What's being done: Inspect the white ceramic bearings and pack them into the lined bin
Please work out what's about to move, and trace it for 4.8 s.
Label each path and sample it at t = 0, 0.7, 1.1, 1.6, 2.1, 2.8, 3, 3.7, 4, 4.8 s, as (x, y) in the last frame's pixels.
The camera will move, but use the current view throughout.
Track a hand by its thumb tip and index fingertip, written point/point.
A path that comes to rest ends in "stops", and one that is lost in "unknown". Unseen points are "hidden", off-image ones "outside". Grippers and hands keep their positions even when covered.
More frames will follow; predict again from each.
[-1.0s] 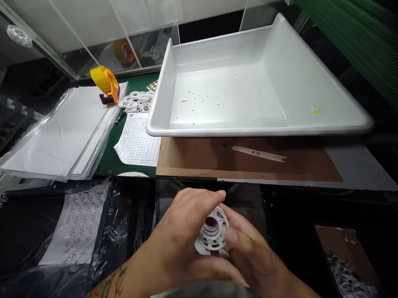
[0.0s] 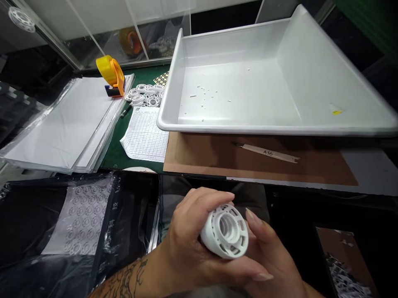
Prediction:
stack of white ceramic bearings: (225, 231) (209, 216) (197, 223) (199, 241) (202, 252) (203, 246) (203, 250) (206, 245) (210, 252) (209, 247)
wooden-handled trimming knife: (267, 153) (267, 153) (258, 174) (226, 246) (226, 253) (220, 250) (220, 252) hidden hidden (229, 247)
left hand: outside/(238, 199) (244, 261)/(217, 188) outside/(205, 201) outside/(217, 221) outside/(232, 246) outside/(225, 242) outside/(223, 235) outside/(209, 221) outside/(226, 224) outside/(221, 215)
right hand: (241, 203)/(201, 215) (238, 191)/(220, 195) (240, 151)/(232, 148) (234, 252)/(197, 219) (225, 255)/(198, 217) (224, 238)/(198, 216) (227, 244)/(198, 219) (228, 264)/(213, 253) unknown

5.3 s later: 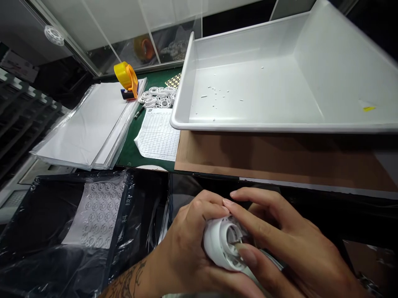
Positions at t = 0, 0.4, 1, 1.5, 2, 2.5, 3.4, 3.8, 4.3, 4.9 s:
stack of white ceramic bearings: (226, 243) (224, 244) (221, 240) (223, 252) (228, 252) (231, 232) (240, 251) (242, 251) (231, 248) (232, 251)
small stack of white ceramic bearings: hidden hidden hidden hidden hidden hidden hidden hidden (300, 194) (287, 227)
wooden-handled trimming knife: (250, 242) (279, 242) (245, 244) (250, 247) (244, 248) (268, 244) (296, 165) stops
left hand: outside/(235, 214) (219, 296)/(228, 207) outside/(226, 214) outside/(231, 222) outside/(235, 227) outside/(226, 208) (223, 262)/(254, 224) (237, 262)/(256, 222) (203, 243)/(252, 206) (197, 261)/(252, 201)
right hand: (248, 243)/(224, 203) (241, 244)/(230, 246) (247, 242)/(219, 208) (244, 246)/(217, 213) (248, 248)/(220, 214) (264, 250)/(228, 204) (289, 267)/(269, 231) (264, 284)/(241, 242) (339, 212)/(280, 205) (315, 272)/(267, 232)

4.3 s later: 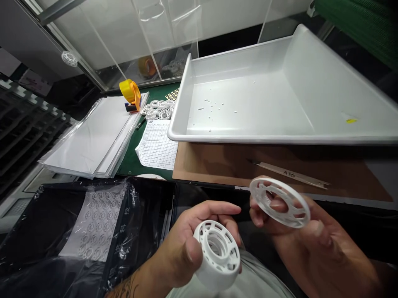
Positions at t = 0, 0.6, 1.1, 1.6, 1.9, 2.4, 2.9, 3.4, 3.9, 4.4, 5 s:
stack of white ceramic bearings: (216, 252) (216, 255) (216, 235) (212, 237) (213, 240) (206, 235) (203, 240) (201, 243) (200, 244) (192, 221) (174, 217)
small stack of white ceramic bearings: (280, 202) (265, 232) (271, 213) (275, 199) (268, 209) (231, 241) (255, 229) (246, 239) (229, 248) (235, 191) (213, 166)
wooden-handled trimming knife: (289, 174) (289, 174) (289, 174) (289, 174) (289, 174) (289, 174) (289, 174) (289, 174) (289, 174) (289, 174) (269, 169)
left hand: (188, 245)/(241, 214) (181, 261)/(240, 209) (214, 243)/(226, 196) (200, 210)/(222, 195) (197, 212)/(223, 195) (206, 225)/(219, 192) (183, 219)/(212, 184) (182, 228)/(210, 183) (186, 235)/(209, 184) (188, 191)/(195, 179) (168, 187)/(181, 182)
right hand: (309, 218)/(264, 213) (286, 274)/(251, 238) (214, 258)/(218, 257) (295, 216)/(261, 203) (285, 227)/(256, 221) (220, 266)/(209, 246) (239, 255)/(228, 237) (224, 270)/(214, 240) (195, 287)/(198, 229) (213, 199)/(218, 199) (251, 168)/(242, 158)

